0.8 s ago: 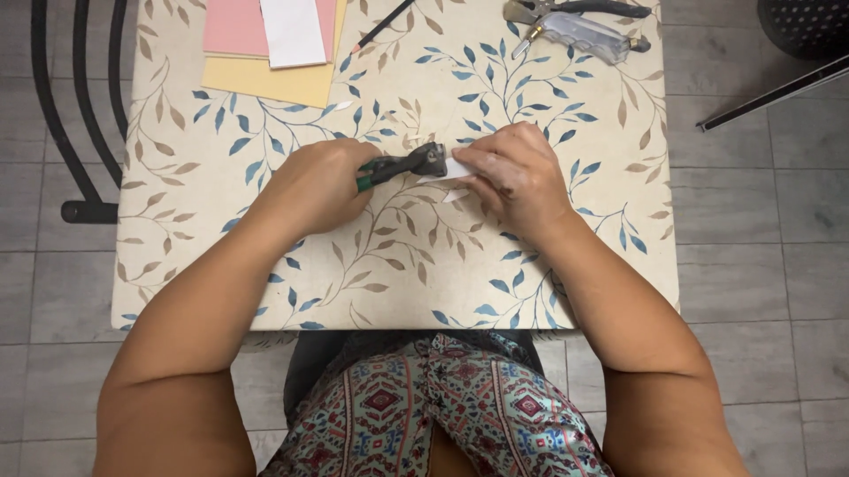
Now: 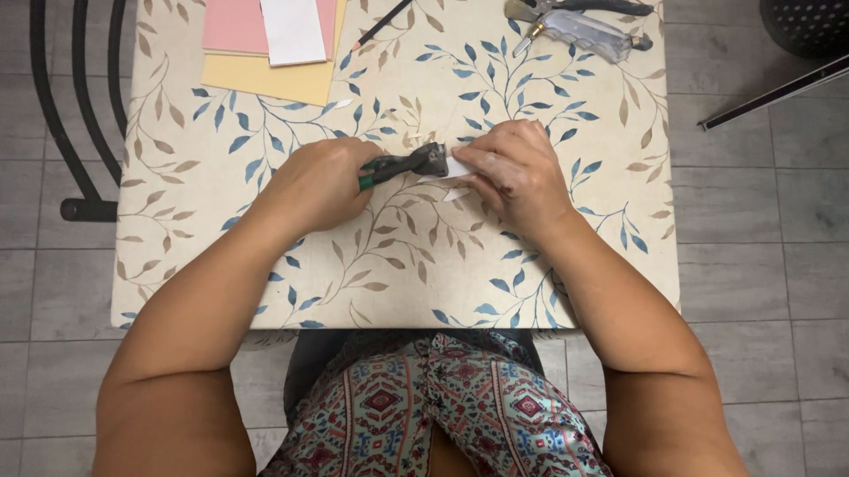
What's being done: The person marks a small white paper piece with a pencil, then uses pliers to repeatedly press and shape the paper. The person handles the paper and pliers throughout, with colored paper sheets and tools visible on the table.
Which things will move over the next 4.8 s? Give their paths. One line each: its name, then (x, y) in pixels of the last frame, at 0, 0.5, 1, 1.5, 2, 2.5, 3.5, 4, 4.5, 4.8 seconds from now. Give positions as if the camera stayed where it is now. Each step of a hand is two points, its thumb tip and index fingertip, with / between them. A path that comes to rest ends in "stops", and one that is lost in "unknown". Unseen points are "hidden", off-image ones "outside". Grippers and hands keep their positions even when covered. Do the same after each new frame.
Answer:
black pliers with green handles: (395, 166) (398, 165) (402, 163) (395, 142) (375, 131) (399, 168) (389, 148) (385, 163) (399, 192) (402, 189)
small white strip: (462, 166) (461, 164) (464, 159) (475, 149) (473, 167) (459, 179) (470, 131) (494, 122) (458, 140) (457, 140)
left hand: (360, 178)/(366, 184) (372, 179)/(371, 181) (384, 181)/(373, 179) (369, 168)/(369, 167) (378, 181)/(394, 163) (399, 222)/(419, 211) (400, 206)/(433, 158) (342, 198)/(377, 141) (357, 215)/(386, 175) (362, 211)/(389, 173)
right hand: (453, 167)/(457, 150) (451, 168)/(454, 149) (454, 163)/(458, 146) (465, 157)/(469, 137) (452, 181)/(474, 123) (441, 191)/(464, 131) (466, 151)/(454, 143) (486, 145)/(471, 133) (468, 167)/(461, 156) (466, 168)/(461, 155)

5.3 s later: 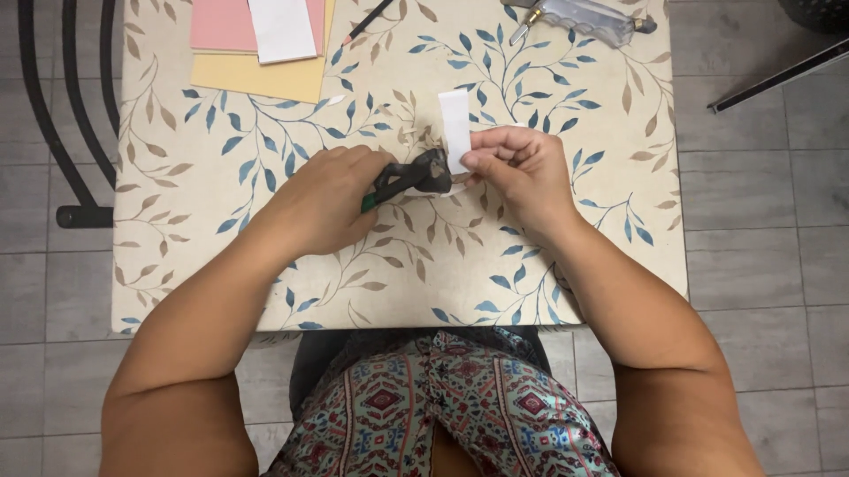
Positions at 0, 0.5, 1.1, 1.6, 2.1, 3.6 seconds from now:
black pliers with green handles: (401, 179) (402, 178) (404, 176) (406, 175) (413, 167) (409, 168)
small white strip: (456, 131) (453, 132) (451, 133) (454, 132) (467, 116) (456, 130)
left hand: (365, 209)/(386, 172) (367, 204)/(387, 177) (369, 204)/(386, 180) (370, 199)/(384, 180) (386, 195)/(390, 185) (379, 192)/(394, 169)
right hand: (464, 158)/(462, 144) (460, 156)/(461, 141) (460, 157)/(462, 142) (463, 155)/(463, 141) (475, 140)/(475, 127) (468, 154)/(467, 139)

